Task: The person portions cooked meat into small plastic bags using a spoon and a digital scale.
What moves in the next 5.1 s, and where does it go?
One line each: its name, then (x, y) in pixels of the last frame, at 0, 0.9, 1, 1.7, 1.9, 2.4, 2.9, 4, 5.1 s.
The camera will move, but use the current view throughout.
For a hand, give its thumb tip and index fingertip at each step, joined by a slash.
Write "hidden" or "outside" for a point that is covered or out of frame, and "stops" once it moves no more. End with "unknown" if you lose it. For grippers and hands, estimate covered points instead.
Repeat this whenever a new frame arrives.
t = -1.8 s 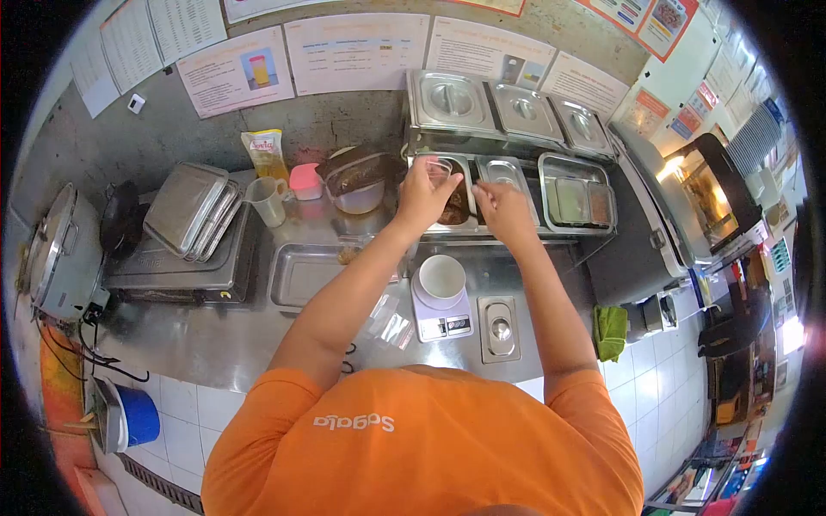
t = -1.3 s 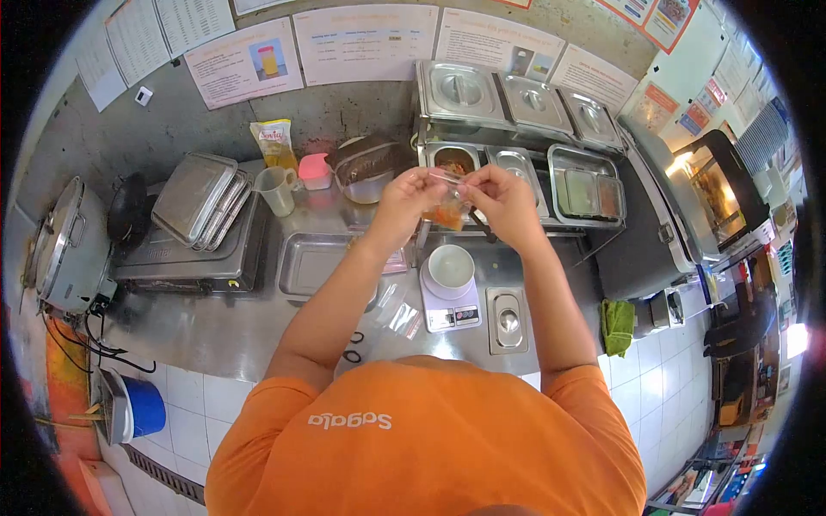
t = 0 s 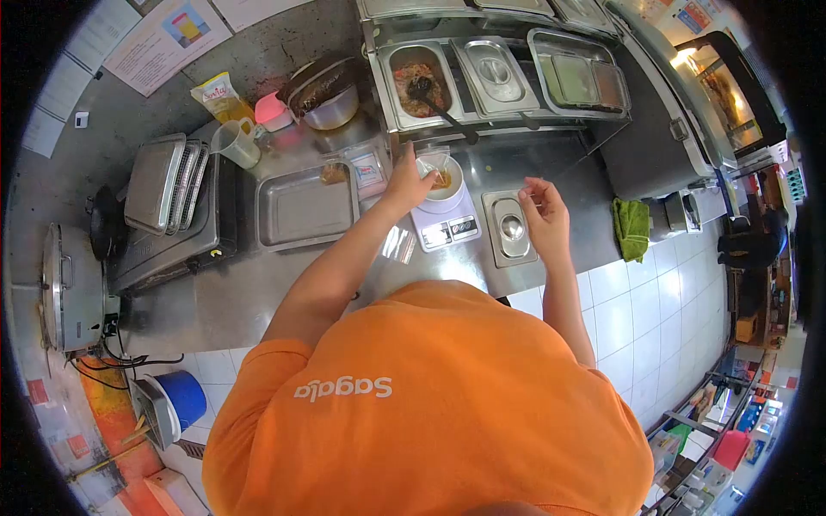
small clear plastic bag: (438, 173) (443, 202) (428, 210) (313, 196) (326, 181) stops
small clear plastic bag: hidden hidden hidden (376, 224) (373, 224) (378, 212) (382, 220) (390, 209) (370, 195)
left hand: (435, 172)/(412, 145) (438, 183)/(439, 183) (429, 186)/(432, 187) (307, 183)/(314, 183) (319, 176)/(325, 178) (311, 185)/(305, 181) (382, 227)/(390, 230) (398, 231)/(381, 212) (398, 215)/(371, 172)
right hand: (521, 194)/(525, 182) (452, 190)/(458, 175) (440, 191)/(444, 184) (389, 232)/(383, 224) (390, 228)/(387, 224) (395, 219)/(388, 216) (399, 220)/(399, 214) (398, 221)/(398, 214) (448, 121)/(455, 108)

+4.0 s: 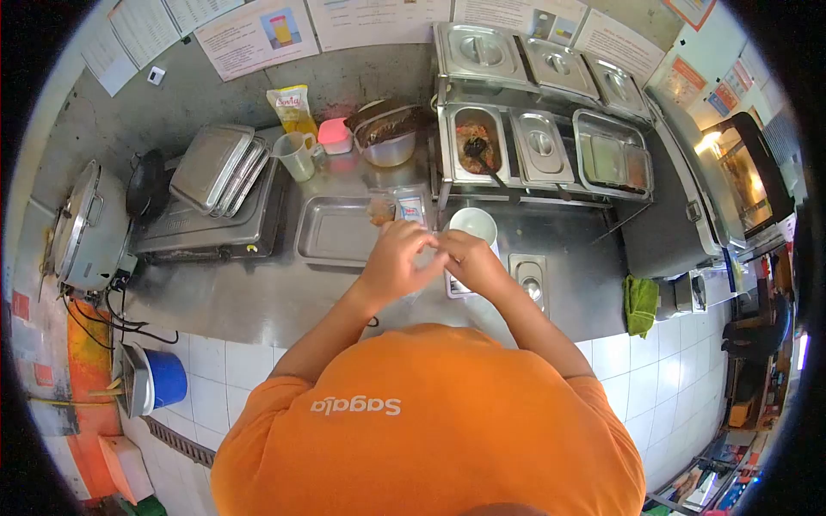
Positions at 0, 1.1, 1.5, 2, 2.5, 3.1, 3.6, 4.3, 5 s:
black long-handled spoon: (490, 172) (488, 166) (491, 150) (493, 155) (485, 156) (493, 147) (486, 158) (498, 153) (488, 154)
small clear plastic bag: (436, 245) (422, 229) (392, 233) (387, 236) (396, 241) (394, 244) (397, 245) (395, 244) (403, 237)
left hand: (440, 264)/(429, 245) (442, 252)/(427, 209) (412, 246)/(400, 210) (411, 248)/(392, 211) (417, 251)/(395, 211) (414, 257)/(389, 214) (416, 266)/(398, 217) (416, 264)/(397, 217) (423, 255)/(407, 209)
right hand: (440, 257)/(441, 251) (496, 181)/(504, 171) (513, 156)/(512, 157) (515, 155)/(514, 156) (498, 155)/(499, 158) (512, 163)/(511, 161) (498, 164)/(496, 161) (514, 162)/(509, 162) (503, 162)/(500, 162)

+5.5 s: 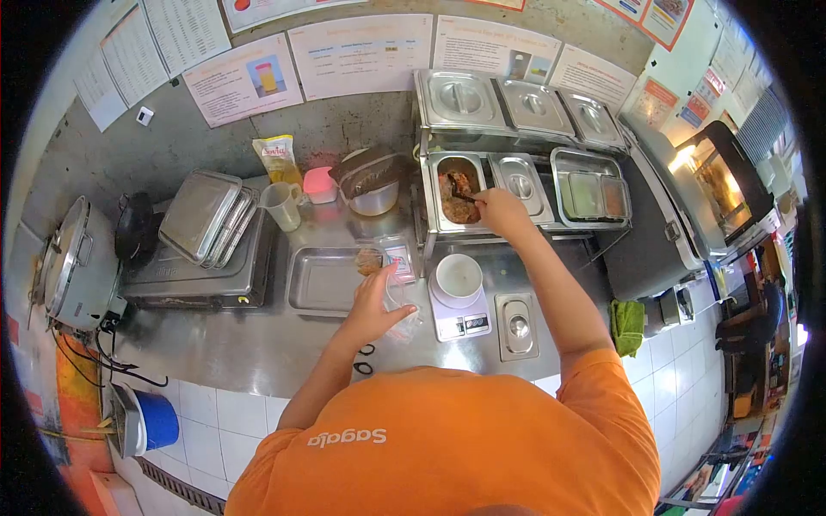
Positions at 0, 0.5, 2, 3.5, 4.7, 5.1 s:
black long-handled spoon: (467, 197) (469, 196) (466, 206) (486, 197) (490, 170) (487, 171)
small clear plastic bag: (392, 294) (400, 293) (389, 296) (433, 198) (464, 168) (462, 168)
left hand: (411, 309)/(393, 266) (417, 312)/(402, 265) (408, 314)/(389, 270) (458, 214)/(431, 176) (483, 174)/(455, 153) (484, 175)/(455, 155)
right hand: (478, 206)/(476, 201) (480, 203)/(477, 201) (477, 208)/(475, 207) (504, 206)/(499, 204) (513, 199)/(508, 182) (512, 205)/(506, 185)

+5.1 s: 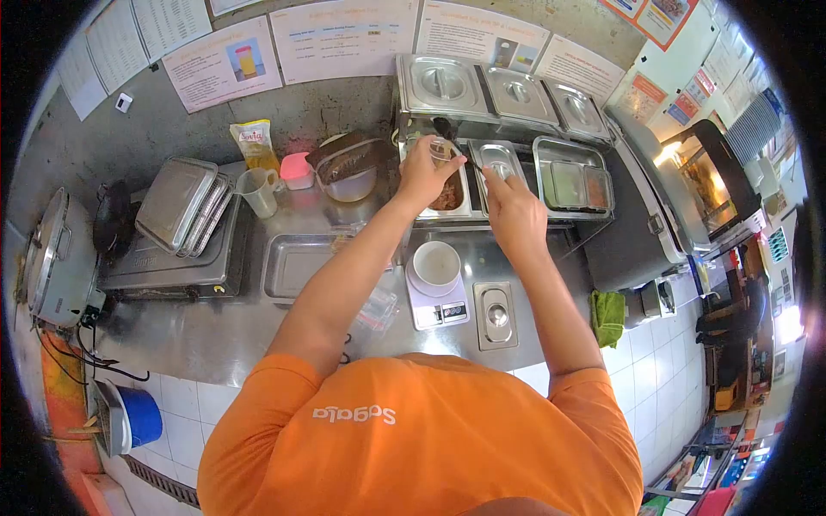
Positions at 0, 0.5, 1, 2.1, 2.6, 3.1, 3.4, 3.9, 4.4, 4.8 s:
black long-handled spoon: (467, 156) (472, 150) hidden (440, 200) stops
small clear plastic bag: (441, 154) (442, 156) (441, 174) (450, 216) (454, 261) (450, 259) (446, 265) (445, 264) (428, 289) (409, 287)
left hand: (463, 160)/(435, 140) (463, 161)/(433, 140) (461, 188)/(437, 159) (473, 231)/(455, 209) (471, 275)/(461, 242) (462, 271)/(454, 233) (458, 248)/(447, 224) (454, 250)/(455, 247) (422, 269)/(427, 270) (403, 274)/(410, 276)
right hand: (492, 191)/(486, 171) (496, 189)/(491, 168) (453, 163)/(455, 155) (473, 193)/(472, 182) (518, 253)/(515, 245) (512, 285)/(508, 280) (509, 290)/(506, 286) (511, 291)/(509, 288) (434, 283)/(437, 273) (411, 281)/(409, 280)

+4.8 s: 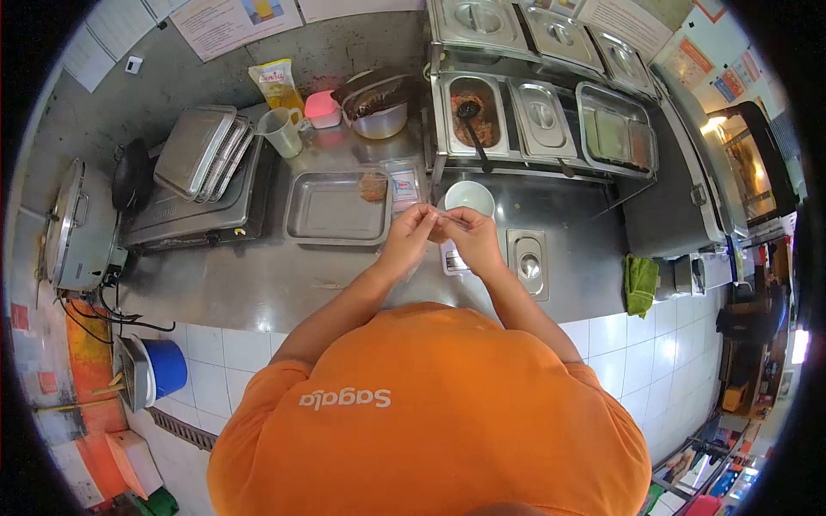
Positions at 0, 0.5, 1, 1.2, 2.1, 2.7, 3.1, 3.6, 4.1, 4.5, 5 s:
black long-handled spoon: (475, 138) (475, 138) (475, 138) (475, 138) (475, 138) (475, 138) (474, 133) (489, 118) (500, 143) (500, 140) (491, 112)
small clear plastic bag: (439, 227) (367, 207) (374, 202) stops
small clear plastic bag: hidden (403, 240) (396, 252) (400, 245) (425, 242) (447, 240) (416, 217) (356, 209) (359, 220) (348, 231) (349, 235)
left hand: (432, 213)/(440, 216) (356, 190)/(359, 191) (359, 185)/(350, 179) (383, 232)/(384, 232) (422, 240)/(415, 245) (452, 267)/(445, 215) (436, 244)/(425, 197) (375, 224)/(364, 192) (378, 235)/(368, 201) (368, 244)/(358, 213) (369, 246)/(359, 217)
right hand: (440, 221)/(439, 220) (419, 243)/(420, 238) (403, 249)/(408, 249) (412, 244)/(414, 241) (429, 240)/(433, 243) (450, 244)/(447, 226) (479, 143)/(492, 139) (512, 130)/(511, 130) (529, 152)/(527, 150) (528, 134)/(528, 131) (514, 121)/(514, 120)

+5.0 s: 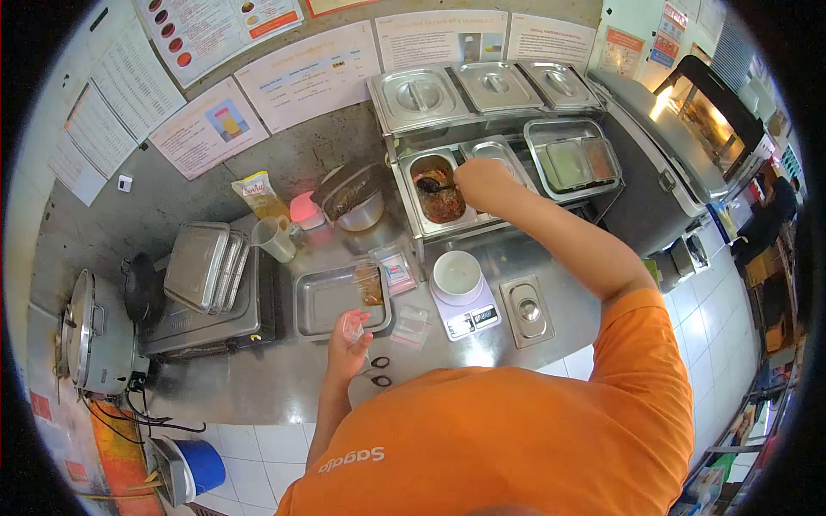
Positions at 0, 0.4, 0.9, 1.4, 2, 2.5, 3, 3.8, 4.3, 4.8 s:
black long-handled spoon: (448, 187) (450, 187) (451, 196) (449, 187) (450, 200) (460, 198) (461, 203) (456, 200) (461, 200) (464, 173)
small clear plastic bag: (352, 329) (354, 329) (360, 326) (360, 324) (360, 326) (369, 319) (379, 308) (372, 313) (378, 296) (397, 210)
left hand: (371, 335)/(359, 310) (372, 335)/(360, 312) (380, 334)/(362, 310) (382, 334)/(362, 307) (381, 335)/(362, 309) (389, 331)/(363, 300) (402, 319)/(378, 284) (394, 324)/(370, 291) (402, 310)/(376, 273) (428, 226)/(393, 184)
right hand: (471, 190)/(471, 188) (470, 199)/(471, 196) (461, 196)/(465, 202) (471, 197)/(472, 199) (462, 202)/(467, 203) (478, 206)/(476, 208) (476, 214)/(475, 210) (468, 198)/(475, 207) (479, 206)/(475, 211) (482, 189)/(476, 189)

